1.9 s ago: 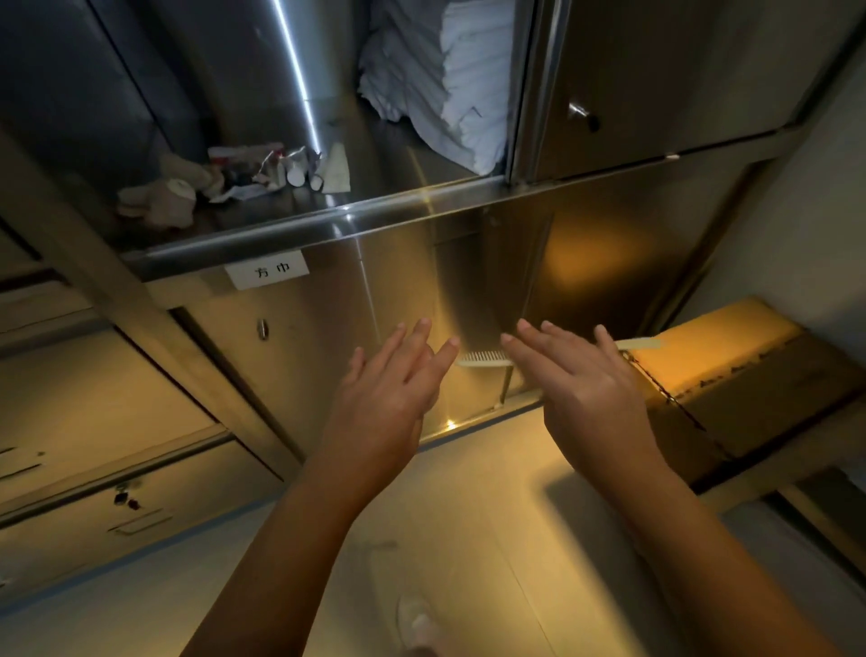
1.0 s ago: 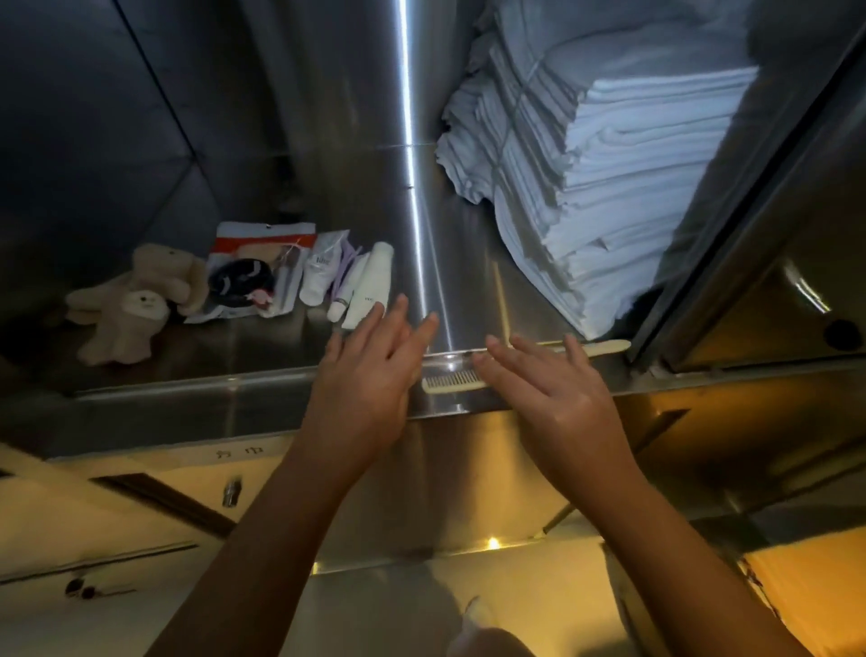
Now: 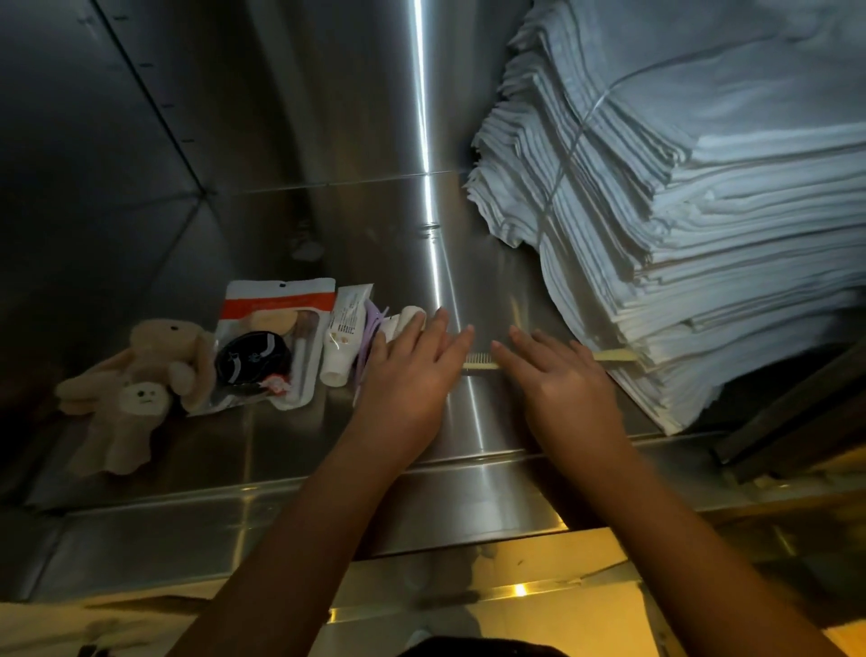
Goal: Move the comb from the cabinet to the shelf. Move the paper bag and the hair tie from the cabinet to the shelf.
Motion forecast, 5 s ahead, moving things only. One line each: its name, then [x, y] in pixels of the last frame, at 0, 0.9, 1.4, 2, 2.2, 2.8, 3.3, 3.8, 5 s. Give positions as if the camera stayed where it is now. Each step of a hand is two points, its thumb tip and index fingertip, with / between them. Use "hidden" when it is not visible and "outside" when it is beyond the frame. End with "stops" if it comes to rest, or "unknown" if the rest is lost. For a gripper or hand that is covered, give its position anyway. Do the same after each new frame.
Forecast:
pale yellow comb: [544, 359] [550, 385] [537, 377] [519, 365] [507, 356] [500, 352] [503, 356] [503, 356] hidden
pink compact case: hidden [473, 378] [462, 369] [459, 365] [459, 364] [455, 353] [454, 357] [454, 357] hidden
left hand: [442, 363]/[467, 306] [512, 382]/[512, 320] [496, 382]/[500, 329] [486, 374]/[485, 320] [471, 381]/[475, 321] [471, 368]/[470, 311] [565, 458]/[588, 393] outside unknown
right hand: [529, 378]/[504, 349] [514, 388]/[515, 341] [513, 376]/[515, 331] [502, 394]/[494, 351] [481, 391]/[485, 339] [478, 381]/[491, 328] [580, 455]/[612, 396] outside unknown

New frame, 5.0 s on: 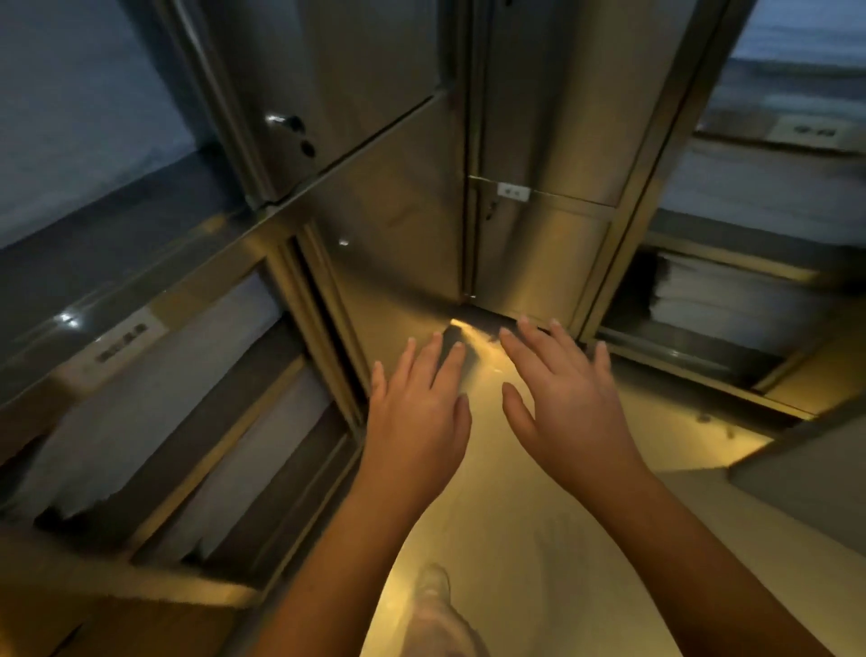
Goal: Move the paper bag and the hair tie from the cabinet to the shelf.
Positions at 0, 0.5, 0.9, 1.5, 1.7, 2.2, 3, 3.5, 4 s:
long brown paper bag: hidden [806, 68] [806, 68] [806, 68] [806, 68] [806, 68] [806, 68] [806, 70] [822, 80]
left hand: [463, 387]/[457, 332] [580, 238]/[593, 195] [734, 200]/[754, 161] [861, 179]/outside outside outside outside [843, 76]/[846, 64] [854, 89]/[865, 80]
right hand: [505, 388]/[502, 328] [614, 250]/[634, 202] [768, 213]/[793, 176] outside outside outside outside outside outside

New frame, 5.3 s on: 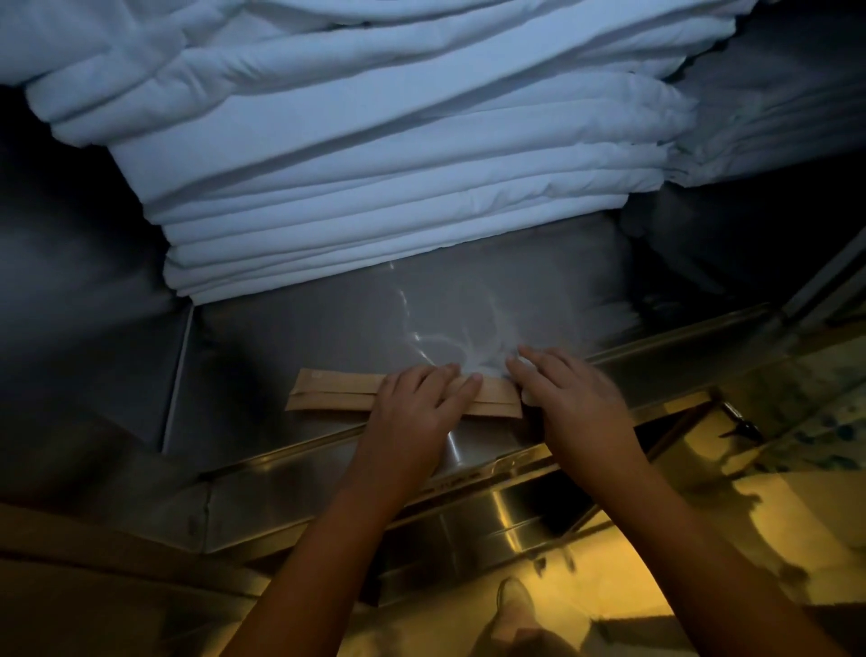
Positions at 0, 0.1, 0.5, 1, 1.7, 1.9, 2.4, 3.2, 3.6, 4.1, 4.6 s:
long brown paper bag: [405, 393] [406, 393] [470, 440] outside hidden hidden hidden hidden hidden hidden hidden
white scrunchie hair tie: [544, 383] [548, 393] [649, 475] outside hidden hidden hidden hidden hidden hidden hidden
left hand: [447, 432]/[467, 380] [440, 429]/[470, 378] [502, 463]/[546, 431] outside unknown
right hand: [522, 420]/[512, 368] [525, 414]/[518, 379] [623, 484]/[607, 435] outside unknown

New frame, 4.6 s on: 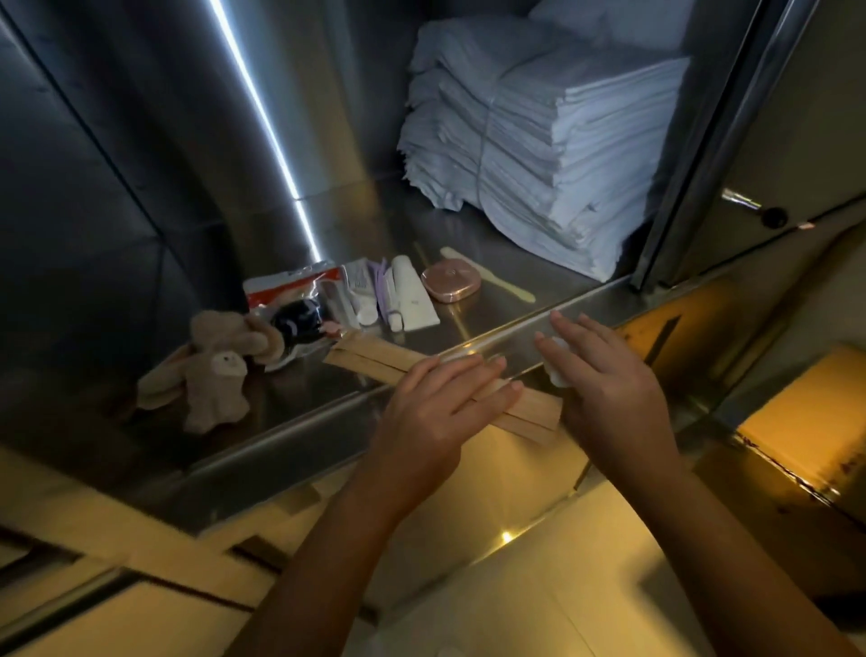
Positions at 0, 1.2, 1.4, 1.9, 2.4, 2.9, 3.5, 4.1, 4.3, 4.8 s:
long brown paper bag: [442, 385] [477, 279] [486, 282] [487, 276] stops
white scrunchie hair tie: [567, 363] [522, 261] [519, 260] [523, 260] stops
purple clip comb: [380, 289] [380, 289] [380, 289] [380, 289] [380, 289] [380, 289] [380, 289] [383, 300] [386, 305] [393, 336]
small white toothpaste tube: [392, 299] [392, 299] [392, 299] [392, 299] [392, 299] [392, 299] [392, 299] [399, 312] [404, 319] [411, 349]
left hand: [460, 414]/[508, 380] [466, 298]/[492, 273] [478, 289]/[491, 267] [503, 315]/[491, 246] [442, 295]/[426, 249] [389, 320]/[371, 283] [381, 320]/[376, 279] [396, 321]/[386, 287] [400, 329]/[391, 296] [408, 384]/[392, 344]
right hand: [554, 370]/[545, 335] [507, 278]/[498, 250] [507, 278]/[492, 249] [501, 271]/[495, 230] [461, 283]/[450, 243] [405, 311]/[387, 269] [393, 325]/[377, 282] [397, 341]/[387, 294] [401, 349]/[390, 299] [418, 385]/[408, 335]

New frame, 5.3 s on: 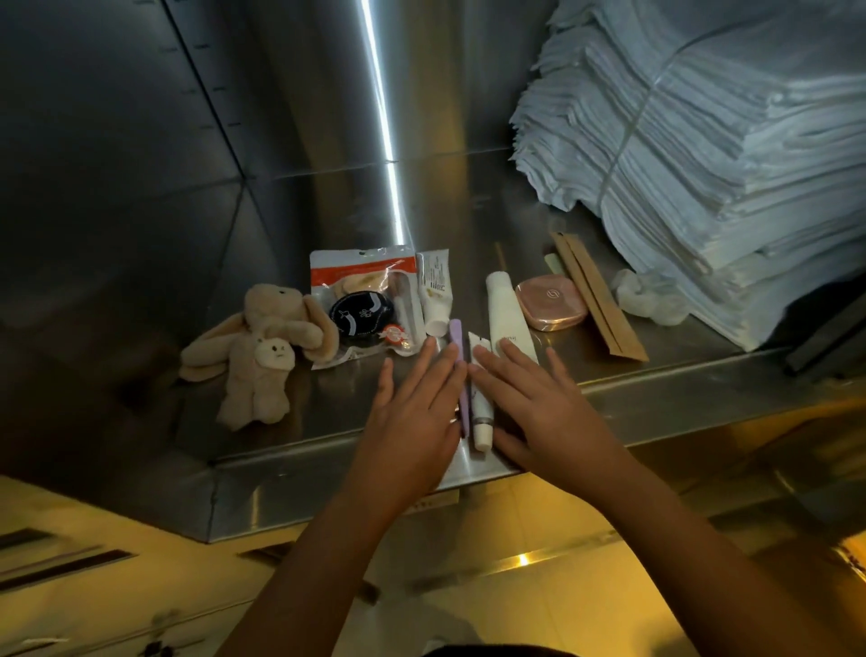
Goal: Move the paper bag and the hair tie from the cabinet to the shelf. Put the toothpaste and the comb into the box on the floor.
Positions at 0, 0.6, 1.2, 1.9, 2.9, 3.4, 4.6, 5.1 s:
purple clip comb: [460, 377] [475, 374] [480, 382] outside hidden hidden hidden outside
small white toothpaste tube: [480, 393] [512, 392] [579, 387] [460, 572] hidden hidden hidden outside
left hand: [466, 416]/[467, 347] [483, 426]/[485, 370] [503, 402]/[501, 354] outside/[334, 578] unknown
right hand: [483, 424]/[472, 362] [497, 402]/[494, 365] [544, 411]/[526, 342] [446, 550]/[363, 540] unknown

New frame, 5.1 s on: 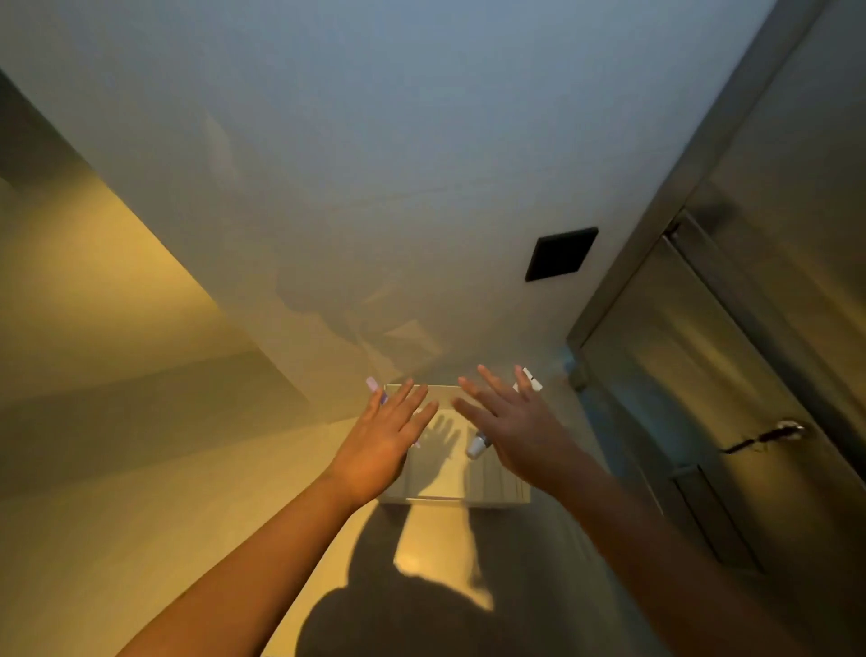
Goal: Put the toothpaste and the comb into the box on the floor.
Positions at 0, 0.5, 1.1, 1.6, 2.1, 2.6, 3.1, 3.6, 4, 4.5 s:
purple clip comb: [394, 412] [425, 448] [434, 446] [422, 472] stops
small white toothpaste tube: [505, 412] [478, 444] [468, 442] [413, 460] stops
left hand: [384, 452]/[424, 408] [417, 431]/[442, 410] [423, 438]/[448, 423] [423, 438]/[431, 407] [415, 441]/[415, 409] [407, 451]/[398, 415] [391, 447]/[380, 414] [390, 457]/[379, 418] [382, 450]/[368, 418] [388, 448]/[377, 414]
right hand: [502, 442]/[463, 402] [469, 447]/[443, 423] [461, 449]/[440, 421] [461, 441]/[440, 415] [489, 440]/[481, 410] [483, 461]/[482, 425] [471, 442]/[465, 409] [466, 434]/[455, 400] [460, 425]/[448, 391] [457, 418]/[452, 386]

